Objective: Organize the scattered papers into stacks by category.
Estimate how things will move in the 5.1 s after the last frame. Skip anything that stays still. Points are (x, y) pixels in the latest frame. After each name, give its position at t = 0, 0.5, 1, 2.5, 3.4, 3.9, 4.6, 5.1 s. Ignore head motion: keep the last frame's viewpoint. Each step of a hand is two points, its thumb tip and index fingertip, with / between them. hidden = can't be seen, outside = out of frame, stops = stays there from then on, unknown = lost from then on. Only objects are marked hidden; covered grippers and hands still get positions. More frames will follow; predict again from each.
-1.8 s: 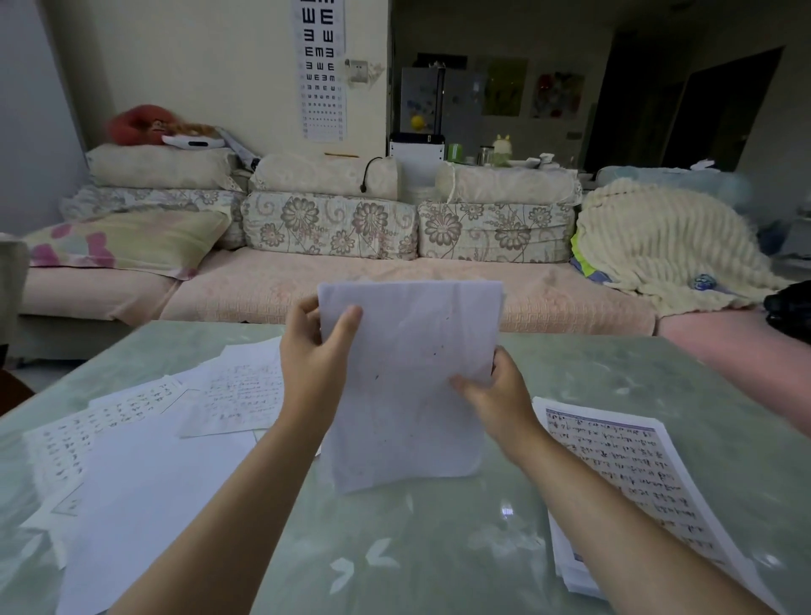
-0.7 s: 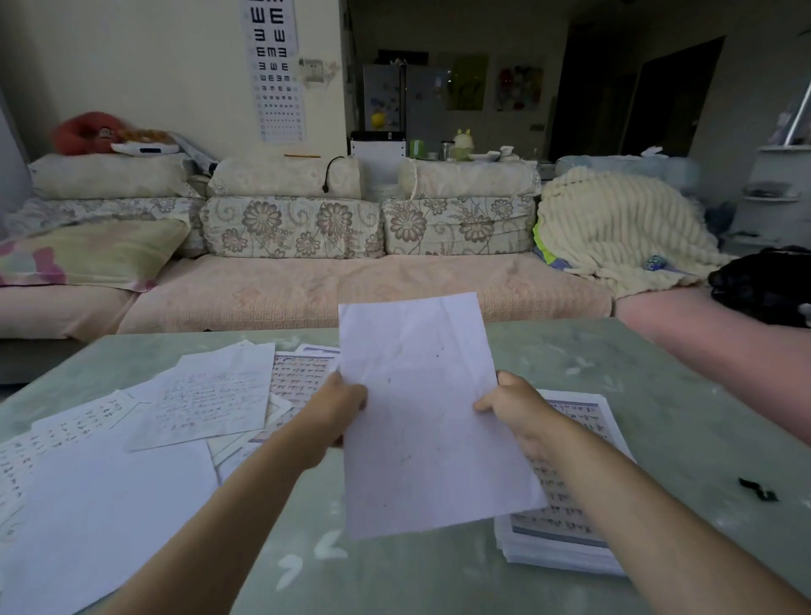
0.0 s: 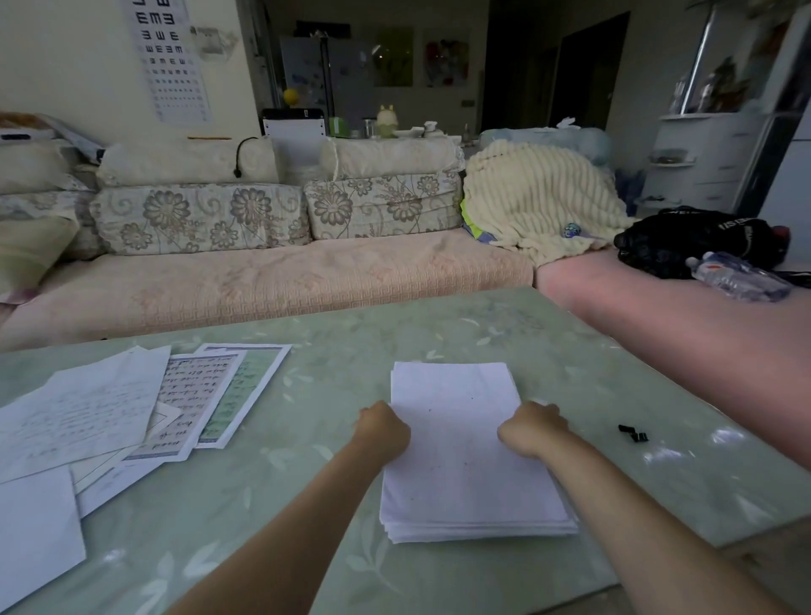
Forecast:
speckled white paper sheaf: (461, 441) (334, 402) stops
handwritten white letter sheets: (79, 413) (79, 413) (79, 413) (117, 524) (71, 553) (137, 494) (157, 479) (153, 489)
large blank white sheet: (34, 530) (34, 530) (34, 530) outside (253, 596) (262, 580) (294, 522) (296, 529)
left hand: (392, 426)/(385, 419) (354, 397)/(339, 379) (112, 456)/(104, 425) outside outside outside outside outside
right hand: (517, 423)/(523, 420) (396, 400)/(408, 379) (150, 463)/(169, 427) (128, 493)/(134, 470) (64, 526)/(72, 486) (129, 436)/(128, 437) (167, 424)/(166, 403) (165, 435)/(175, 397)

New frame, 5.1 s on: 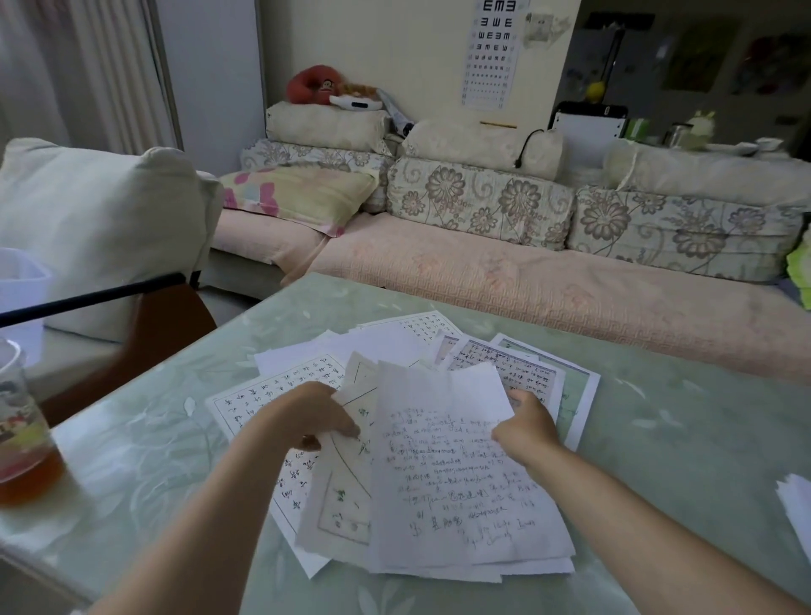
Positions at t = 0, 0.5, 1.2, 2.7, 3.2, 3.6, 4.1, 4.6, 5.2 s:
handwritten white letter sheets: (456, 467) (408, 494) (466, 392) (541, 377) (533, 414) (529, 409) (550, 410) (667, 372) outside
large blank white sheet: (526, 567) (490, 585) hidden hidden hidden hidden hidden hidden hidden
fan-pattern calligraphy sheet: (348, 469) (296, 589) hidden hidden hidden hidden hidden hidden hidden
purple-bordered calligraphy sheet: (513, 373) (513, 373) (513, 373) hidden (448, 371) (455, 354) (488, 324) (593, 235) hidden
left hand: (355, 434)/(345, 422) (341, 440)/(335, 421) (382, 325)/(378, 330) (429, 350)/(427, 337) (434, 379)/(425, 369) (473, 377)/(452, 379) (484, 396)/(474, 372) (515, 367)/(514, 349) (621, 341)/(588, 313)
right hand: (504, 430)/(509, 391) (462, 435)/(457, 399) (506, 330)/(521, 347) (554, 378)/(550, 363) (561, 421)/(587, 387) (519, 418)/(513, 394) (537, 422)/(539, 389) (625, 389)/(628, 374) (709, 416)/(721, 387)

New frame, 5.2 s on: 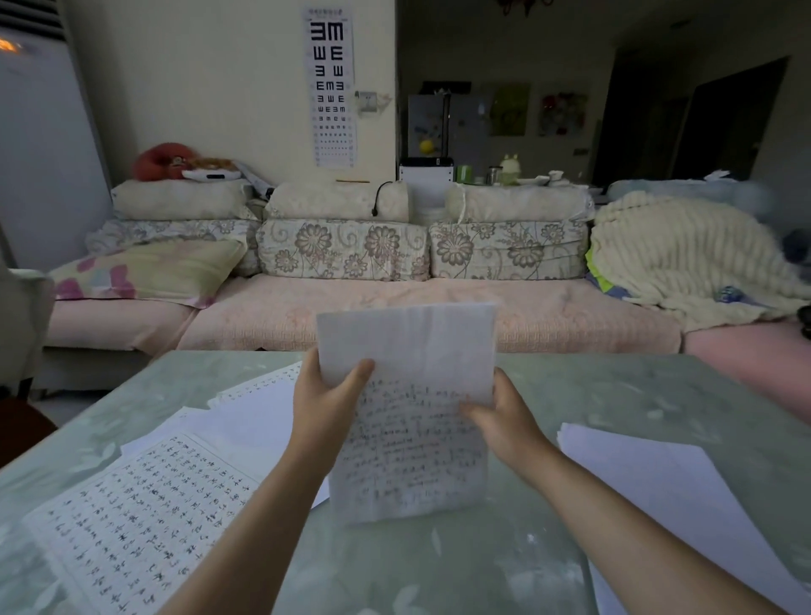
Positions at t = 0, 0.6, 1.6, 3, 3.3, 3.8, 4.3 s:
handwritten white letter sheets: (409, 412) (489, 446) (778, 559) (559, 487) stops
green calligraphy sheet: (373, 383) (373, 383) (373, 383) (373, 424) (372, 424) (337, 423) (183, 516)
black-ink calligraphy grid sheet: (139, 522) (139, 522) (139, 522) (139, 522) (139, 522) (139, 522) outside
left hand: (371, 361)/(350, 345) (389, 411)/(397, 397) (598, 494)/(570, 472) (360, 456)/(363, 447) (358, 460)/(383, 443) (223, 479)/(222, 460) (94, 494)/(65, 489)
right hand: (457, 399)/(462, 376) (516, 425)/(506, 405) (750, 541)/(758, 543) (381, 466)/(390, 431) (419, 415)/(411, 420) (390, 428)/(383, 424) (258, 468)/(258, 449)

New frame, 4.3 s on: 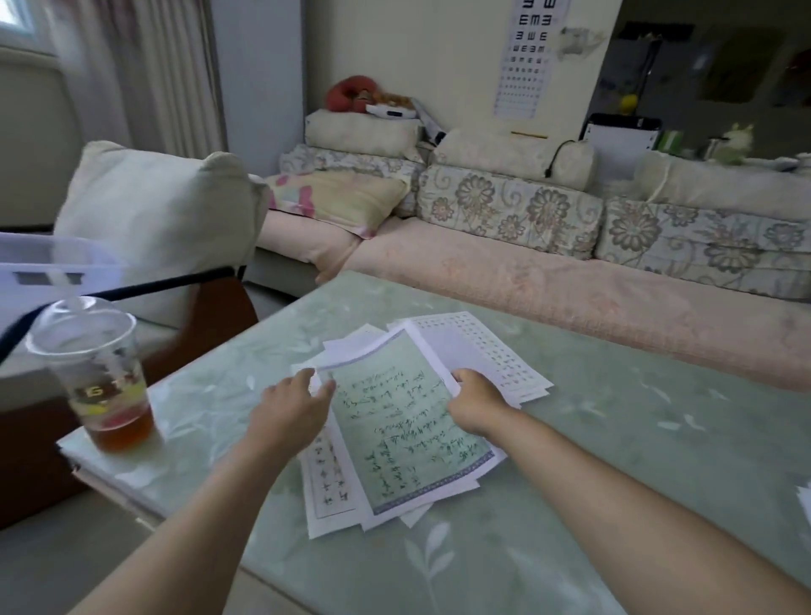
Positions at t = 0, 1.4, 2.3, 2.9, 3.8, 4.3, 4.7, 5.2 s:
green calligraphy sheet: (403, 422) (451, 402) (567, 491) stops
black-ink calligraphy grid sheet: (329, 476) (370, 462) (431, 466) (431, 466) hidden hidden hidden hidden
blank white paper sheaf: (450, 349) (450, 349) (450, 349) (399, 416) (296, 304) (366, 353) (418, 411) (414, 406)
left hand: (332, 376)/(305, 364) (392, 373)/(384, 345) (384, 383)/(377, 359) (348, 375)/(342, 369) (207, 322)/(209, 312) (293, 368)/(289, 359) (366, 392)/(347, 351) (468, 466)/(426, 408)
right hand: (453, 402)/(449, 384) (481, 405)/(486, 387) (398, 374)/(392, 348) (388, 380)/(364, 334) (372, 383)/(391, 365) (463, 320)/(445, 340) (523, 412)/(521, 406) (534, 439)/(532, 435)

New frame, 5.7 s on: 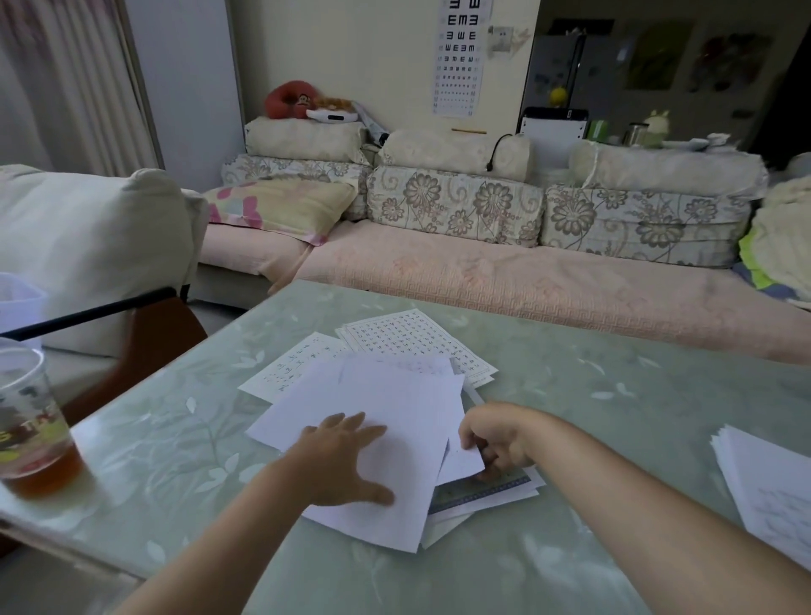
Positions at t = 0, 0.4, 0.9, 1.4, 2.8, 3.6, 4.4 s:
blank white paper sheaf: (374, 444) (400, 446) (408, 440) (370, 420) (422, 408) (520, 353) (677, 438)
left hand: (397, 495)/(384, 421) (388, 420)/(381, 399) (295, 420)/(264, 409) (254, 400)/(288, 389) (372, 385)/(327, 359) (468, 303)/(440, 283) (550, 377)/(547, 364)
right hand: (472, 448)/(456, 448) (434, 431)/(451, 415) (451, 413)/(452, 401) (411, 388)/(427, 381) (461, 385)/(462, 372) (549, 356)/(571, 319) (697, 415)/(694, 387)

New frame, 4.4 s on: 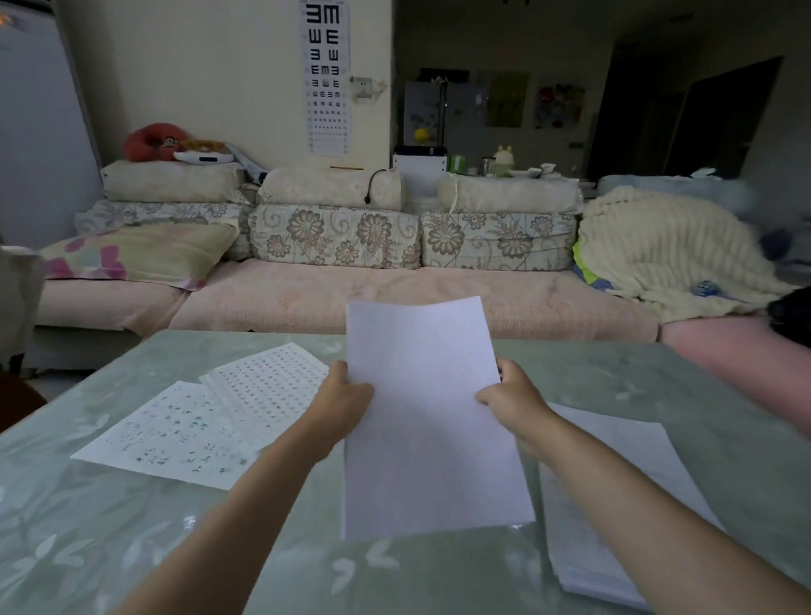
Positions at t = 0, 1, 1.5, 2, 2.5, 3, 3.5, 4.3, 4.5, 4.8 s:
blank white paper sheaf: (431, 418) (697, 513) (410, 417) stops
character practice grid sheets: (269, 391) (269, 391) (269, 391) (269, 391) (277, 387) (269, 407) (255, 441) (247, 439) (252, 432) (277, 425)
white sheet with green characters: (165, 437) (165, 437) (165, 437) (165, 437) (201, 435) (245, 464) (244, 523) stops
left hand: (363, 388)/(363, 376) (592, 464)/(550, 440) (460, 431)/(444, 399) (262, 470)/(225, 430) (248, 466)/(223, 435) (239, 471)/(240, 457) (247, 486)/(241, 438) (250, 481)/(230, 433) (244, 476)/(221, 432) (210, 437)/(167, 425)
right hand: (481, 396)/(481, 374) (674, 492)/(680, 491) (488, 441)/(486, 421) (258, 453)/(282, 416) (282, 421)/(277, 420) (285, 441)/(268, 442) (277, 418)/(292, 399) (259, 424)/(284, 423) (283, 430)/(296, 424) (294, 439)/(311, 433)

